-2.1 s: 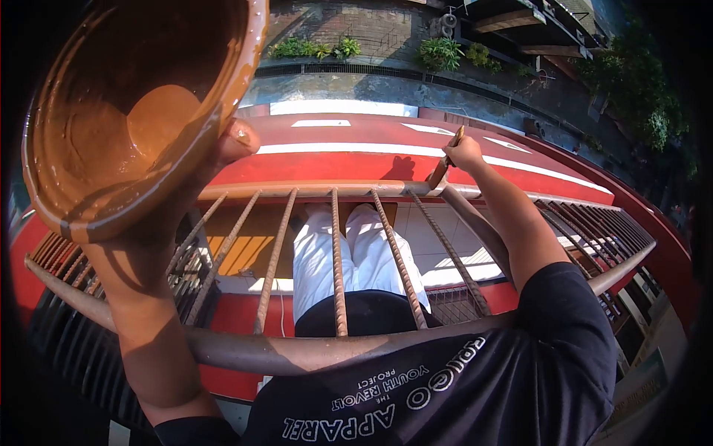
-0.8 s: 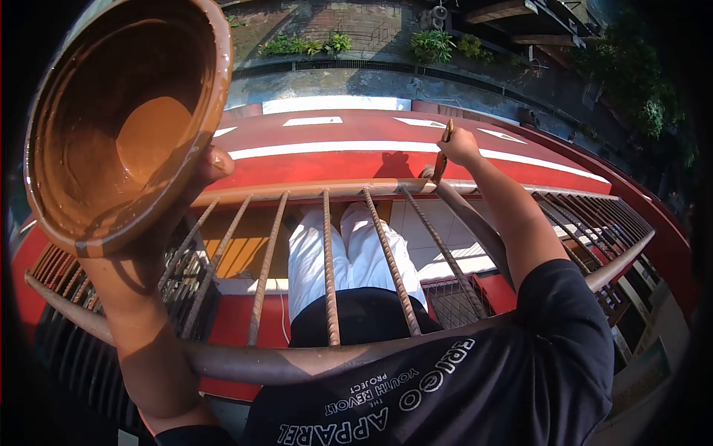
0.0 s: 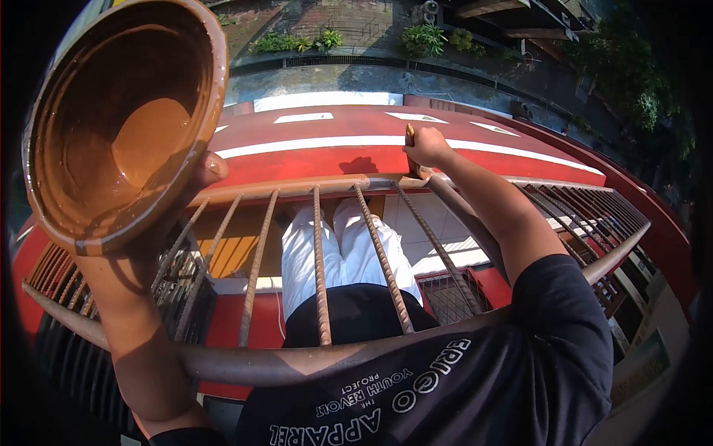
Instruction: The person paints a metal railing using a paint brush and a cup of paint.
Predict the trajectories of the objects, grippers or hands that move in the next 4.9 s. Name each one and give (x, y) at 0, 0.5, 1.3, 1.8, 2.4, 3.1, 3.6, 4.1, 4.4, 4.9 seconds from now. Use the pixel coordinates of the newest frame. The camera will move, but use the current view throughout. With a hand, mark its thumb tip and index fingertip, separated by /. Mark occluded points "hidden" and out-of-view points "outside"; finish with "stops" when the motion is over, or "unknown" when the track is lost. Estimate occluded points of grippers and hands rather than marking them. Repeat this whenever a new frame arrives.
brown paint cup: (126, 125) (130, 129) (121, 147) (120, 145) (131, 145) (123, 162) (117, 166) (98, 169) (101, 186) (89, 274)
wooden-handled paint brush: (412, 153) (352, 154) (345, 152) (379, 159) (385, 154) (387, 144) (419, 151) (425, 152) (521, 271) (436, 217)
left hand: (194, 153)/(113, 72) (194, 172)/(103, 87) (183, 188)/(90, 108) (182, 194)/(89, 117) (179, 197)/(87, 126) (178, 202)/(74, 130) (179, 200)/(76, 127) (181, 187)/(53, 93) (196, 257)/(42, 111) unknown
right hand: (405, 147)/(411, 144) (349, 147)/(355, 150) (343, 144)/(348, 145) (374, 153)/(380, 154) (378, 148)/(385, 149) (379, 137)/(386, 138) (414, 142)/(422, 142) (420, 154)/(425, 149) (519, 263)/(532, 273) (434, 210)/(445, 209)

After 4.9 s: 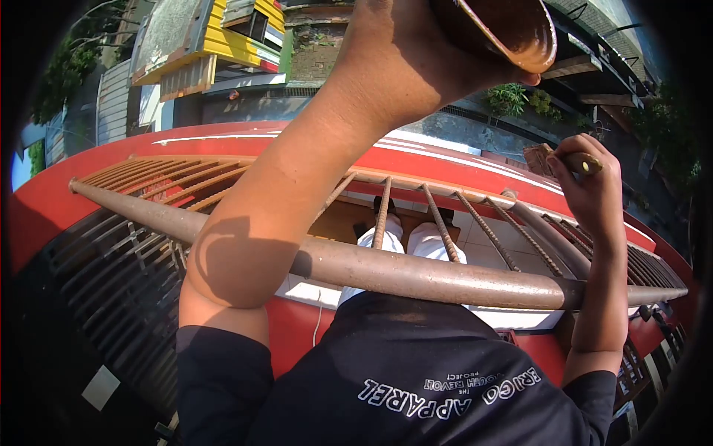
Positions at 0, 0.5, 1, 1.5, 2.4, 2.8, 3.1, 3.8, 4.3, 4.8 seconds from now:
brown paint cup: (501, 31) (307, 335) (237, 429) (250, 443) (186, 330) (197, 314) (195, 306) (206, 303) (213, 308) (249, 337)
wooden-handled paint brush: (559, 162) (563, 157) (552, 152) (571, 132) (302, 264) (307, 204) (333, 202) (316, 203) (370, 217) (292, 379)
right hand: (557, 158)/(565, 154) (559, 152)/(565, 146) (546, 145)/(554, 133) (566, 127)/(573, 115) (305, 264)/(306, 268) (306, 205)/(310, 204) (331, 202)/(335, 203) (317, 200)/(322, 200) (371, 215)/(375, 217) (292, 383)/(300, 385)

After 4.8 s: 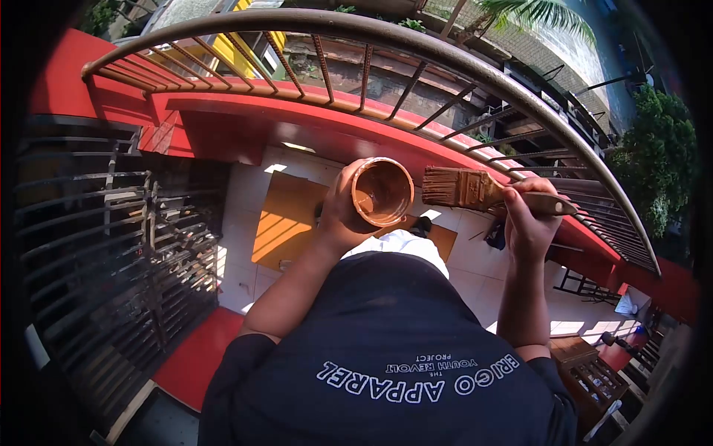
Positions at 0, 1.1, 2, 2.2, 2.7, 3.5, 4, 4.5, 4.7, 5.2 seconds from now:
brown paint cup: (381, 193) (376, 191) (280, 218) (278, 211) (286, 208) (302, 215) (310, 221) (311, 227) (314, 226) (321, 224)
wooden-handled paint brush: (492, 195) (482, 205) (397, 131) (411, 137) (416, 140) (423, 137) (428, 141) (409, 145) (404, 157) (412, 156)
left hand: (399, 222)/(370, 163) (392, 205)/(350, 161) (303, 233)/(270, 196) (301, 228)/(267, 191) (308, 225)/(277, 187) (321, 233)/(292, 193) (325, 239)/(304, 197) (323, 245)/(306, 204) (326, 244)/(308, 204) (334, 245)/(313, 201)
right hand: (502, 190)/(515, 184) (489, 196)/(504, 196) (397, 132)/(401, 133) (409, 137)/(414, 138) (414, 138)/(418, 140) (425, 136)/(428, 139) (426, 142)/(431, 143) (405, 158)/(404, 152) (402, 171)/(401, 164) (411, 160)/(411, 156)

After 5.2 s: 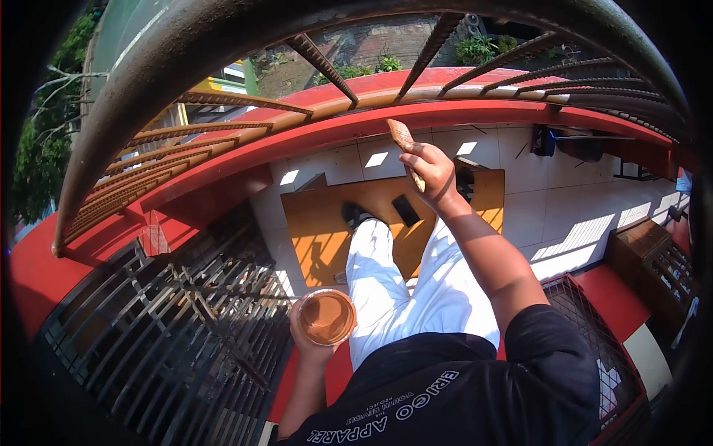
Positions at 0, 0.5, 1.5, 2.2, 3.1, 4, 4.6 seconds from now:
brown paint cup: (326, 317) (329, 320) (330, 322) (327, 348) (246, 413) (247, 405) (269, 444)
wooden-handled paint brush: (408, 154) (439, 130) (447, 123) (479, 189) (680, 280) hidden (673, 313)
left hand: (355, 328)/(304, 298) (356, 328)/(308, 301) (357, 331)/(310, 303) (365, 351)/(298, 337) (269, 410)/(227, 404) (268, 399)/(228, 405) outside/(231, 414)
right hand: (409, 160)/(406, 156) (431, 131)/(437, 129) (441, 124)/(444, 122) (475, 186)/(481, 185) unknown

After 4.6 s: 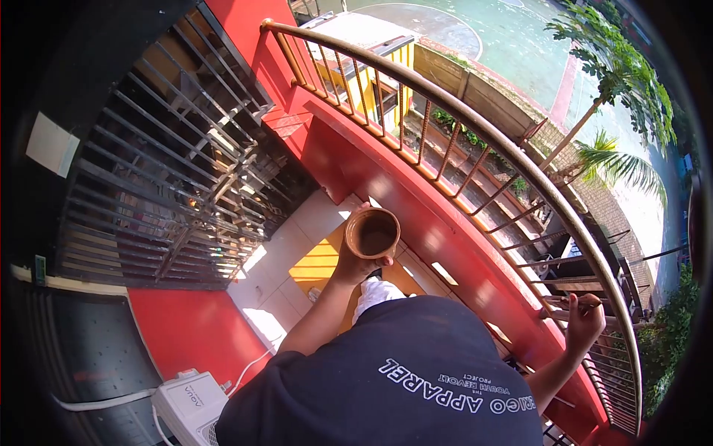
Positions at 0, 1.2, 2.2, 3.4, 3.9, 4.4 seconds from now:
brown paint cup: (372, 233) (407, 231) (391, 227) (500, 247) (491, 253) (504, 234)
wooden-handled paint brush: (575, 303) (577, 322) (567, 323) (570, 363) (591, 338) (567, 251)
left hand: (390, 265)/(367, 204) (413, 270)/(408, 195) (402, 266)/(397, 204) (504, 283)/(506, 241) (492, 288)/(498, 235) (505, 270)/(513, 214)
right hand: (575, 296)/(582, 301) (578, 320)/(586, 321) (573, 324)/(580, 323) (569, 366)/(576, 361) (587, 344)/(599, 338) (560, 256)/(578, 246)

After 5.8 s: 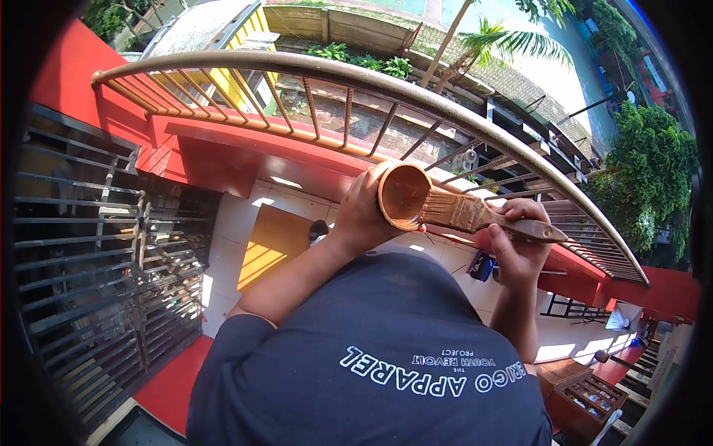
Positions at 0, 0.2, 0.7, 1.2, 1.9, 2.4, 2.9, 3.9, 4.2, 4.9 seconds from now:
brown paint cup: (403, 195) (409, 194) (414, 148) (441, 59) (445, 66) stops
wooden-handled paint brush: (490, 220) (501, 223) (504, 228) (463, 208) (428, 178) (428, 176) (408, 183) (430, 188) (432, 197) (427, 194)
left hand: (420, 227)/(400, 165) (425, 226)/(407, 164) (443, 190)/(413, 128) (460, 78)/(434, 32) (465, 86)/(437, 39) stops
right hand: (492, 228)/(511, 213) (504, 231)/(524, 218) (519, 238)/(520, 226) (468, 213)/(474, 212) (427, 177)/(431, 177) (424, 170)/(428, 168) (411, 178)/(411, 172) (425, 180)/(430, 178) (429, 188)/(435, 188) (420, 181)/(424, 182)

